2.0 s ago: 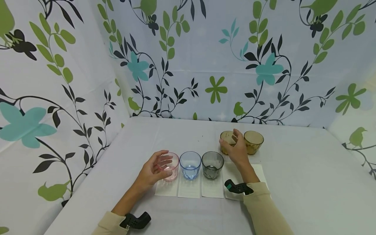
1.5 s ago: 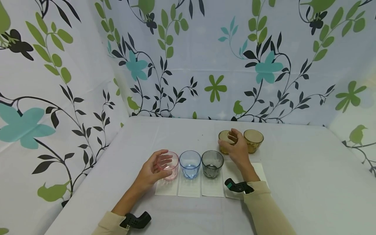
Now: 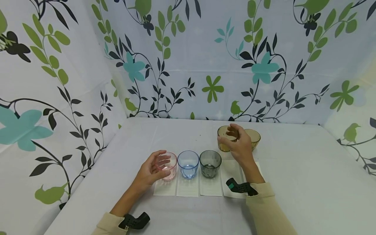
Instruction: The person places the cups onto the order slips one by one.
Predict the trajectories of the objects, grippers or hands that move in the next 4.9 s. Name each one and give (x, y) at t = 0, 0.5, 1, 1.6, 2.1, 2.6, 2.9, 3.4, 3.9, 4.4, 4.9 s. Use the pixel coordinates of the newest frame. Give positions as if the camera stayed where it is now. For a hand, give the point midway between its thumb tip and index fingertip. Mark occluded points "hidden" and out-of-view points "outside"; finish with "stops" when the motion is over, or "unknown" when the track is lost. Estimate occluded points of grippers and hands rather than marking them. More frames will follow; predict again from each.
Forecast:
amber glass cup: (226, 138) (227, 139) (230, 141) (231, 145) (231, 149) (231, 153) (231, 155) (232, 158) (231, 161) stops
right hand: (221, 131) (223, 131) (225, 134) (226, 138) (224, 143) (224, 147) (225, 150) (225, 153) (224, 156) (225, 158) (225, 154)

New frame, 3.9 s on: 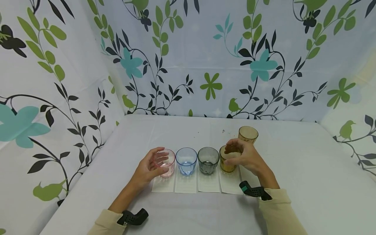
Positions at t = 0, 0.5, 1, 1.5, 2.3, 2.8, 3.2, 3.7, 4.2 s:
right hand: (222, 154) (223, 155) (222, 151) (240, 134) (255, 126) (249, 127) (247, 129) (245, 130) (244, 131)

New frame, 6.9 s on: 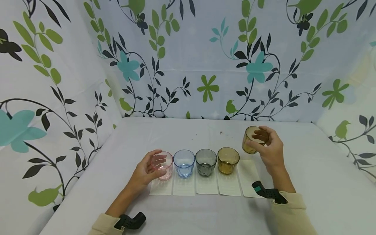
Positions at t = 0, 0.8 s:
amber glass cup: (253, 140) (252, 150)
right hand: (250, 133) (247, 145)

